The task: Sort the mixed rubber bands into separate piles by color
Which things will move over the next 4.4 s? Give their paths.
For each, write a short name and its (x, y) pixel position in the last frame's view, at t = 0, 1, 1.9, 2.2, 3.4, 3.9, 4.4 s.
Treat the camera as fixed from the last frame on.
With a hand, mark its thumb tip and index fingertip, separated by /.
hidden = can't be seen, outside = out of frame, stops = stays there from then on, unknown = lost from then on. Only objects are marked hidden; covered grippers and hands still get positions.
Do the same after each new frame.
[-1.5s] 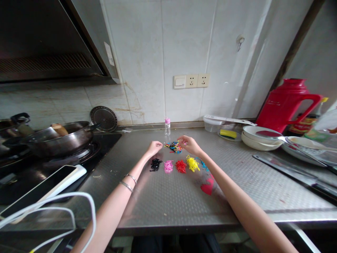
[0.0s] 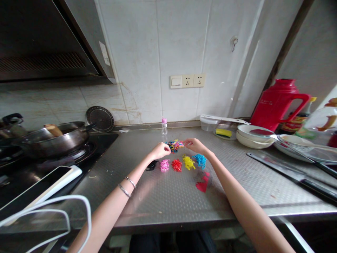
blue rubber band: hidden hidden (172, 149) (172, 149) (186, 151) (199, 154) hidden
left hand: (170, 152)/(171, 154) (168, 148)/(169, 150) (172, 152)/(172, 150) (171, 150)/(172, 150) (185, 151)/(186, 152) (197, 155)/(200, 151) (160, 144)/(161, 143)
right hand: (188, 146)/(183, 144) (186, 153)/(181, 154) (199, 144)/(196, 143) stops

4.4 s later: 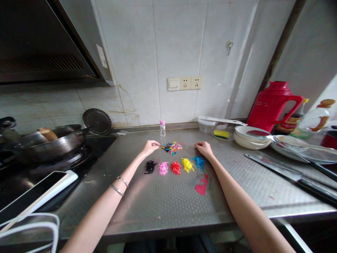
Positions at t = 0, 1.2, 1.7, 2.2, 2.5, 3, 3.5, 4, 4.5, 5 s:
pink rubber band: hidden hidden (177, 148) (177, 148) (177, 148) (178, 146) (177, 146) (176, 146) (164, 162) hidden
left hand: (158, 147)/(160, 145) (150, 151)/(152, 150) stops
right hand: (197, 146)/(195, 146) (179, 150)/(179, 149) (178, 148)/(180, 150) (178, 148)/(179, 150) (179, 149)/(179, 149) (178, 147)/(177, 148) (177, 146)/(176, 146) (177, 145)/(176, 145) (166, 162)/(164, 164) (179, 150)/(176, 150)

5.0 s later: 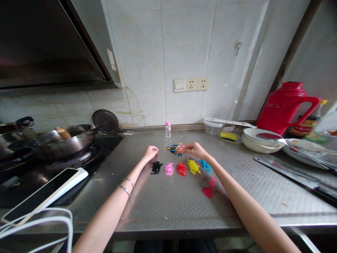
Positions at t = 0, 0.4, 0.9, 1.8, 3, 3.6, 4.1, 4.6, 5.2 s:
red rubber band: hidden hidden (166, 148) (174, 148) (182, 154) (188, 157) hidden hidden hidden
black rubber band: hidden hidden hidden hidden hidden hidden (177, 150) (169, 150) (152, 163)
left hand: (157, 152)/(159, 151) (164, 150)/(164, 148) (165, 149)/(166, 150) (174, 150)/(174, 150) (182, 156)/(183, 157) (188, 159)/(190, 160) (178, 152)/(177, 150) (169, 152)/(168, 152) (152, 163)/(151, 163)
right hand: (185, 151)/(182, 152) (194, 148)/(191, 148) (193, 149)/(190, 149) (175, 155)/(173, 149) (186, 147)/(184, 145) (188, 147)/(185, 146) (180, 153)/(178, 153) (182, 152)/(181, 152) (188, 152)/(188, 152)

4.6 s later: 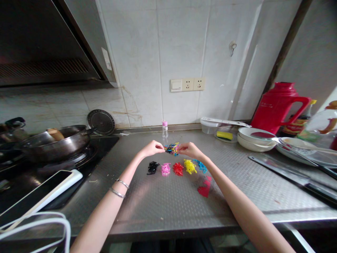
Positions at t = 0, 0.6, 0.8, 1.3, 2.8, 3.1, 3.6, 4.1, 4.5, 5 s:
black rubber band: (165, 150) (149, 163) hidden hidden hidden hidden hidden hidden hidden hidden
black rubber band: hidden hidden hidden hidden hidden hidden (172, 151) (169, 148) (166, 146) (165, 146)
left hand: (165, 152)/(165, 152) (148, 163)/(147, 164) (147, 155)/(145, 157) (150, 150)/(149, 153) (166, 153)/(167, 151) (174, 153)/(175, 151) (172, 150)/(173, 153) (168, 147)/(169, 148) (166, 145)/(166, 145) (165, 145)/(165, 145)
right hand: (178, 152)/(177, 152) (185, 151)/(184, 152) (183, 152)/(183, 153) (183, 152)/(183, 153) (196, 142)/(196, 149) stops

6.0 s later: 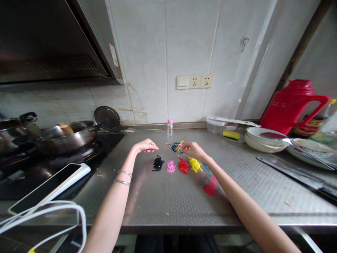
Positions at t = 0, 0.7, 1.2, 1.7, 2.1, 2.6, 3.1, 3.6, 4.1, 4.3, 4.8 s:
pink rubber band: (181, 147) (176, 150) (172, 158) hidden hidden hidden hidden hidden hidden hidden hidden
left hand: (159, 150)/(157, 152) (160, 149)/(158, 152) (160, 149)/(158, 152) (162, 149)/(160, 152) (166, 147)/(166, 149) (176, 152)/(174, 151) (173, 150)/(174, 151) (173, 147)/(173, 147) (175, 148)/(176, 149) (176, 149)/(177, 150) (170, 149)/(170, 149)
right hand: (184, 150)/(182, 150) (180, 156)/(176, 152) (175, 157)/(169, 153) (185, 146)/(182, 144) (205, 144)/(202, 142) (204, 144)/(202, 144) (204, 144)/(201, 144) (200, 143)/(198, 143) (180, 151)/(180, 149) (180, 150)/(180, 151) (184, 148)/(183, 150)

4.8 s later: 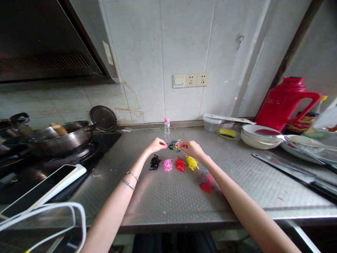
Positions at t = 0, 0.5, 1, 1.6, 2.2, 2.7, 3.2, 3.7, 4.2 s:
black rubber band: (168, 145) (156, 155) hidden hidden hidden hidden hidden hidden hidden
pink rubber band: (180, 146) (170, 158) hidden hidden hidden hidden hidden hidden hidden
blue rubber band: hidden hidden hidden hidden (171, 146) (169, 143) (181, 141) (191, 143) (202, 152)
left hand: (167, 147)/(167, 148) (156, 153)/(155, 154) (157, 149)/(156, 149) (168, 148)/(170, 147) (170, 147)/(171, 148) (169, 143)/(170, 144) (179, 144)/(180, 145) (178, 143)/(178, 143) (167, 148)/(168, 148)
right hand: (181, 147)/(180, 149) (171, 159)/(170, 160) (177, 153)/(175, 153) (197, 143)/(196, 144) (197, 144)/(195, 145) (196, 144)/(195, 145) (184, 144)/(182, 141) (193, 143)/(191, 144) (205, 153)/(201, 152)

